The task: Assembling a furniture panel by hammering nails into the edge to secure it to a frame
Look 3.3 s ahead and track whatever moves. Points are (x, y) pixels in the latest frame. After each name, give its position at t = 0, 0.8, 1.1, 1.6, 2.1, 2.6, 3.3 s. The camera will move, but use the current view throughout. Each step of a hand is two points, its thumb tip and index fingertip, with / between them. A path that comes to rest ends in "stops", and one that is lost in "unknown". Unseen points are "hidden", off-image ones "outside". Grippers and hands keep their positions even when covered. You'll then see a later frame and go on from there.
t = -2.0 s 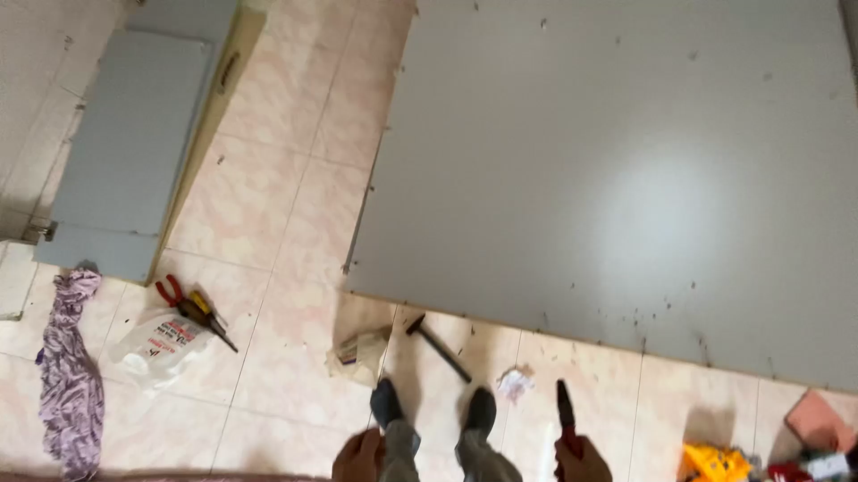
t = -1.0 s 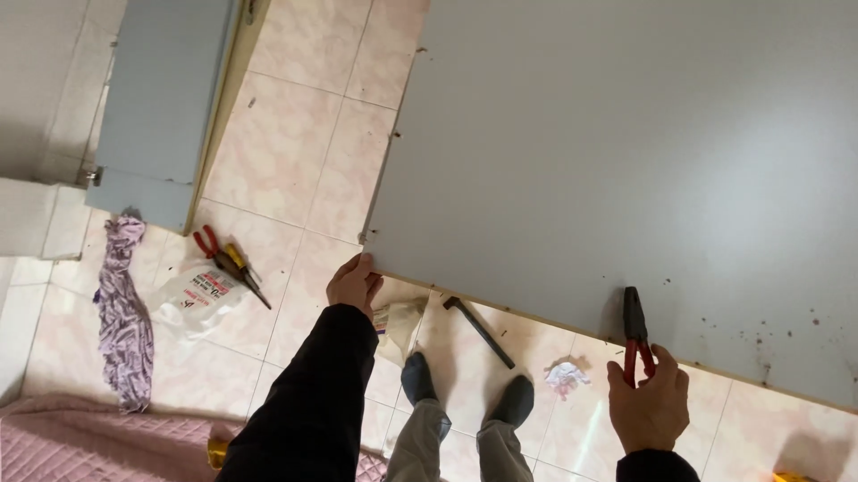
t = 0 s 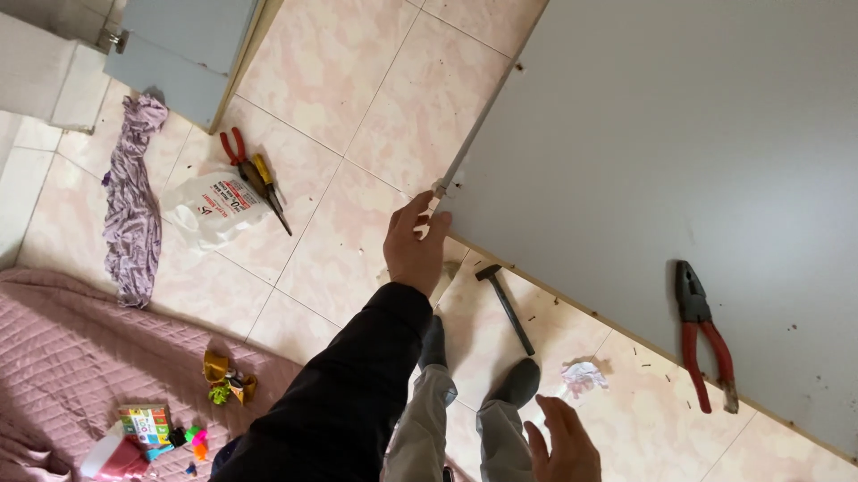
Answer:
large grey panel with nails: (677, 187) (659, 187) (638, 185) (629, 187) (602, 194) (559, 217) (559, 217)
left hand: (444, 216)/(432, 194) (454, 185)/(448, 191) (450, 179)/(445, 194) (454, 180)/(445, 190) (448, 183)/(446, 173) (389, 234)/(390, 230) (430, 286)/(417, 280)
right hand: (529, 423)/(538, 398) (543, 433)/(549, 410) (532, 436)/(538, 414) (511, 422)/(516, 404) (510, 402)/(518, 389) (513, 359)/(519, 356) (503, 317)/(512, 311)

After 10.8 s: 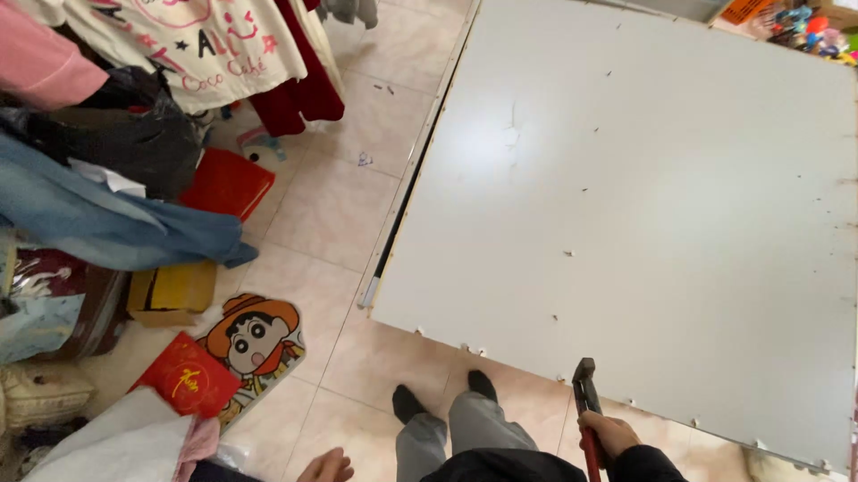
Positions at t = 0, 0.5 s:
red-handled combination pliers: (589, 431) (547, 399)
dark-handled hammer: (591, 399) (551, 371)
left hand: (336, 448)/(345, 456) (325, 389)/(332, 398)
right hand: (582, 421)/(582, 435) (541, 392)/(541, 407)

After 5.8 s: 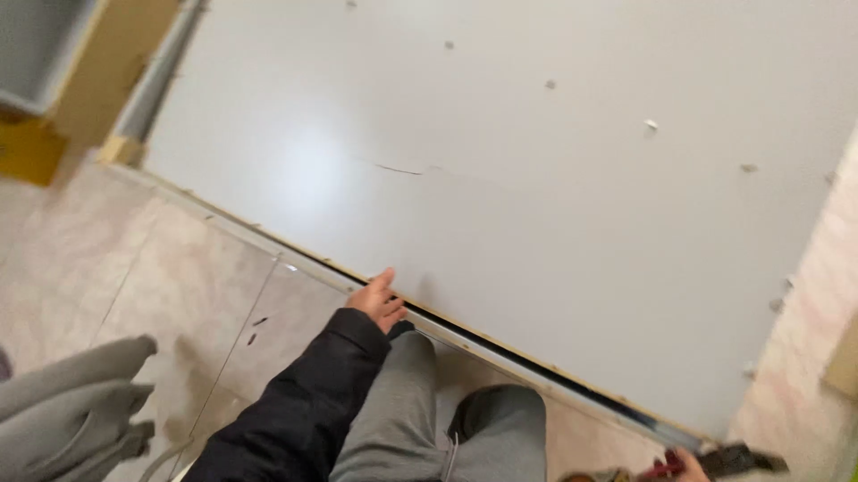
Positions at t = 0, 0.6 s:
red-handled combination pliers: (686, 466) (709, 463)
large grey panel with nails: (496, 181) (503, 158)
left hand: (390, 271)/(387, 280) (409, 251)/(391, 266)
right hand: (657, 451)/(673, 442) (712, 444)/(713, 456)

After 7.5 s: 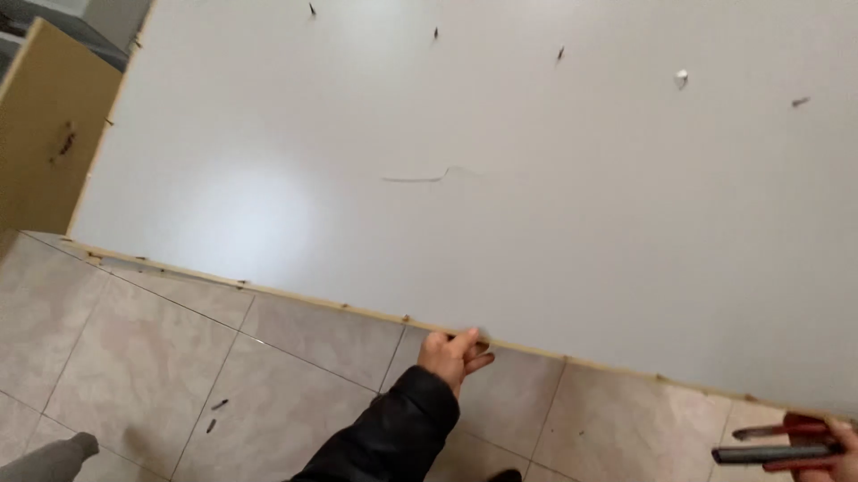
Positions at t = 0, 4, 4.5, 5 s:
large grey panel with nails: (483, 174) (563, 268) (561, 338) (569, 334)
left hand: (476, 330)/(459, 348) (336, 334)/(333, 339) (356, 364)/(366, 343) (391, 348)/(395, 363)

